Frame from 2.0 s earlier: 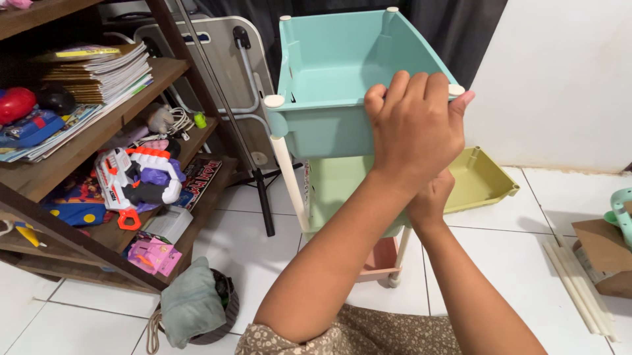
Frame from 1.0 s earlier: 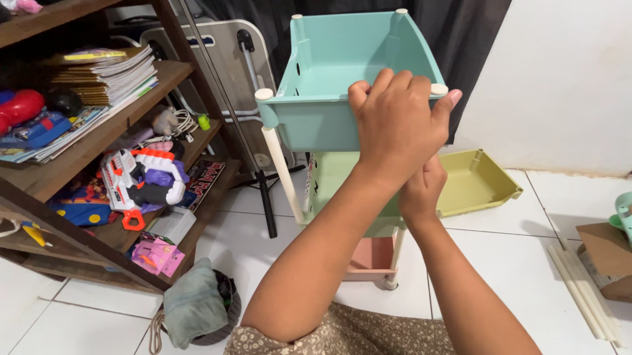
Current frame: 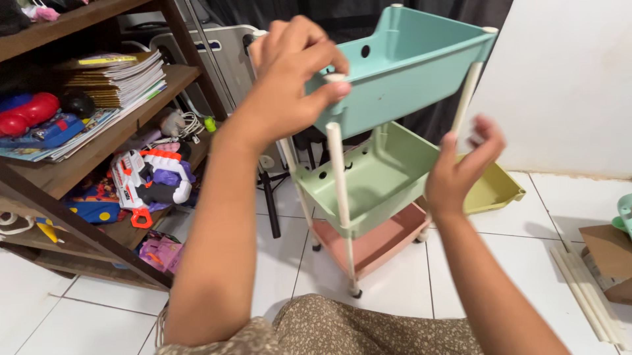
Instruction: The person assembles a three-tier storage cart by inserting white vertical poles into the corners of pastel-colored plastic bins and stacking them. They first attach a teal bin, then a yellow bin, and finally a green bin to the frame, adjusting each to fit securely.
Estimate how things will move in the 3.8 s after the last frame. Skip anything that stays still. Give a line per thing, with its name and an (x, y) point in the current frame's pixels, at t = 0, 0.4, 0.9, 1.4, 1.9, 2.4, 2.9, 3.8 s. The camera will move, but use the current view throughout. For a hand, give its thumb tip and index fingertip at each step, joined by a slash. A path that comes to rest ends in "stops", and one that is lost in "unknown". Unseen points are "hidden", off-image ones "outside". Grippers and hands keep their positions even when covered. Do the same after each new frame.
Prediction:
teal plastic bin: (395, 69) (384, 79) (378, 80) (376, 82) (370, 80) (369, 82) (366, 80) (338, 88)
wheeled cart frame with green and pink bins: (367, 182) (375, 188) (370, 188) (369, 192) (364, 189) (362, 190) (361, 190) (367, 202)
left hand: (350, 94)/(341, 76) (291, 98)/(292, 85) (278, 100)/(263, 80) (279, 92)/(261, 72) (271, 89)/(255, 73) (266, 86)/(253, 73) (264, 86)/(252, 73) (430, 95)/(408, 74)
right hand: (450, 136)/(476, 120) (488, 87)/(484, 95) (484, 91)/(484, 99) (483, 94)/(480, 93) (474, 102)/(475, 108) (464, 116)/(473, 122) (433, 137)/(474, 124) (416, 152)/(434, 158)

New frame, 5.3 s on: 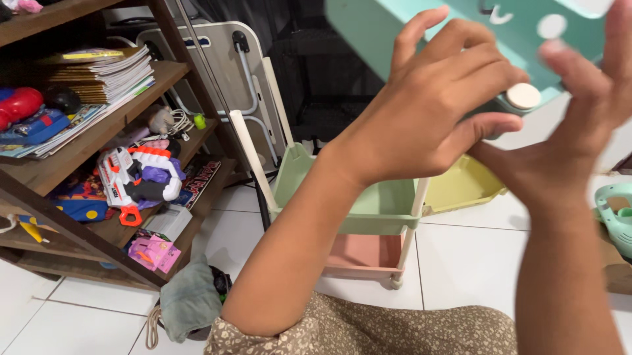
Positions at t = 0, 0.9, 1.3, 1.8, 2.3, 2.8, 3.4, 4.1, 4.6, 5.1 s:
teal plastic bin: (484, 35) (546, 191) (520, 251) (490, 251) stops
yellow plastic bin: (462, 183) (462, 183) (462, 183) (462, 183) (462, 183) (470, 145) (514, 94) (483, 37) (391, 59) (370, 74)
wheeled cart frame with green and pink bins: (360, 199) (360, 199) (360, 199) (360, 199) (360, 199) (350, 172) (356, 164) (373, 212) (373, 212) (363, 203)
left hand: (509, 127)/(512, 82) (512, 252)/(518, 230) (490, 286)/(487, 272) (465, 295)/(463, 278) (451, 234)/(464, 225) (420, 211)/(405, 190) (426, 193)/(414, 171) (410, 115)/(364, 65) (387, 129)/(335, 62) (375, 121)/(325, 87)
right hand: (466, 129)/(563, 78) (513, 258)/(516, 248) (499, 294)/(509, 272) (539, 280)/(541, 265) (426, 219)/(432, 203) (424, 198)/(425, 196) (514, 140)/(513, 137) (552, 84)/(551, 75) (489, 70)/(486, 65) (441, 139)/(422, 152)

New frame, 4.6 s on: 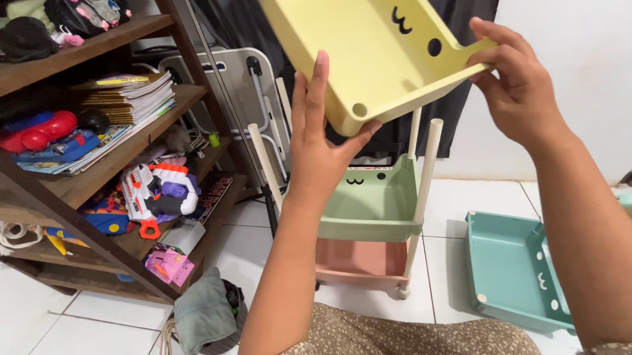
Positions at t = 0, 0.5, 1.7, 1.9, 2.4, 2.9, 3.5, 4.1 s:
yellow plastic bin: (375, 54) (358, 65) (372, 72) (390, 73) (373, 74) (378, 84) (377, 75) (370, 84)
wheeled cart frame with green and pink bins: (360, 202) (359, 200) (394, 196) (394, 196) (394, 196) (394, 196) (366, 188) (367, 190)
left hand: (378, 127)/(326, 62) (367, 120)/(318, 89) (364, 119)/(320, 81) (372, 123)/(333, 84) (343, 119)/(307, 88) (339, 126)/(309, 98) (321, 107)/(298, 72) (337, 120)/(296, 80)
right hand: (474, 71)/(470, 66) (434, 139)/(416, 154) (506, 103)/(541, 82) (508, 86)/(526, 48) (445, 116)/(492, 63) (448, 110)/(485, 65) (445, 107)/(481, 75) (445, 109)/(470, 77)

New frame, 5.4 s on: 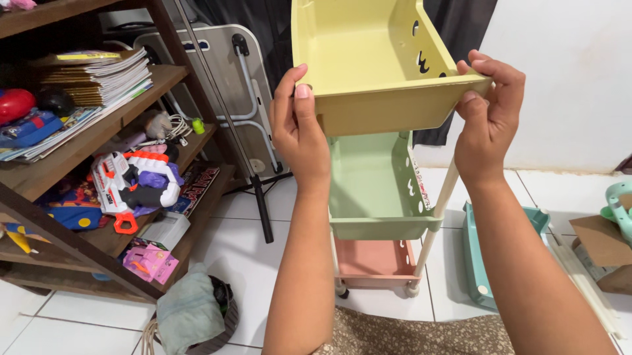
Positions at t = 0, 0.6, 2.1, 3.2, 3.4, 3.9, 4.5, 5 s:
right hand: (473, 95)/(479, 73) (474, 93)/(480, 74) (466, 103)/(486, 92) (477, 101)/(485, 85) (482, 100)/(469, 99) (476, 101)/(479, 88) (471, 102)/(480, 77) (471, 101)/(479, 73)

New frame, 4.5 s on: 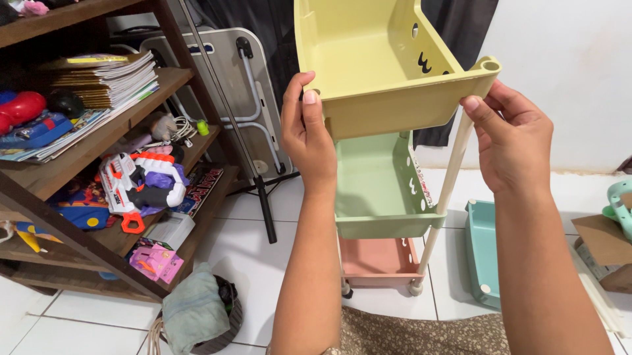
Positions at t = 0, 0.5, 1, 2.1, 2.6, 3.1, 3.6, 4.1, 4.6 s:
yellow plastic bin: (377, 67) (375, 64) (378, 69) (387, 77) (388, 84) stops
right hand: (470, 102)/(479, 78) (471, 101)/(478, 75) (474, 105)/(477, 78) (477, 101)/(481, 77) (479, 102)/(483, 80) (475, 101)/(483, 78) (474, 99)/(488, 74) (471, 100)/(497, 54) (472, 98)/(494, 64)

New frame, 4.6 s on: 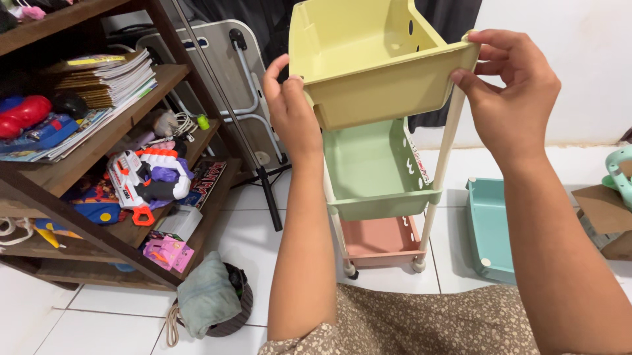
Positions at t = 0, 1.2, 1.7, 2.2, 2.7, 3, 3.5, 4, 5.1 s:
yellow plastic bin: (371, 64) (368, 63) (368, 62) (370, 63) (368, 64) (367, 63) (369, 63) (369, 64) (321, 69)
wheeled cart frame with green and pink bins: (377, 170) (378, 172) (378, 172) (378, 172) (377, 173) (377, 173) (376, 175) (375, 176) (325, 173)
left hand: (292, 78)/(292, 63) (289, 74)/(298, 70) (288, 72)/(301, 74) (291, 73)/(299, 72) (290, 73)/(298, 70) (291, 74)/(296, 68) (290, 76)/(295, 69) (289, 76)/(294, 68) (369, 84)/(364, 60)
right hand: (455, 72)/(473, 36) (450, 77)/(467, 37) (455, 80)/(471, 28) (461, 75)/(470, 55) (470, 47)/(476, 27) (477, 33)/(449, 41) (481, 40)/(453, 48) (479, 43)/(453, 50) (398, 88)/(398, 55)

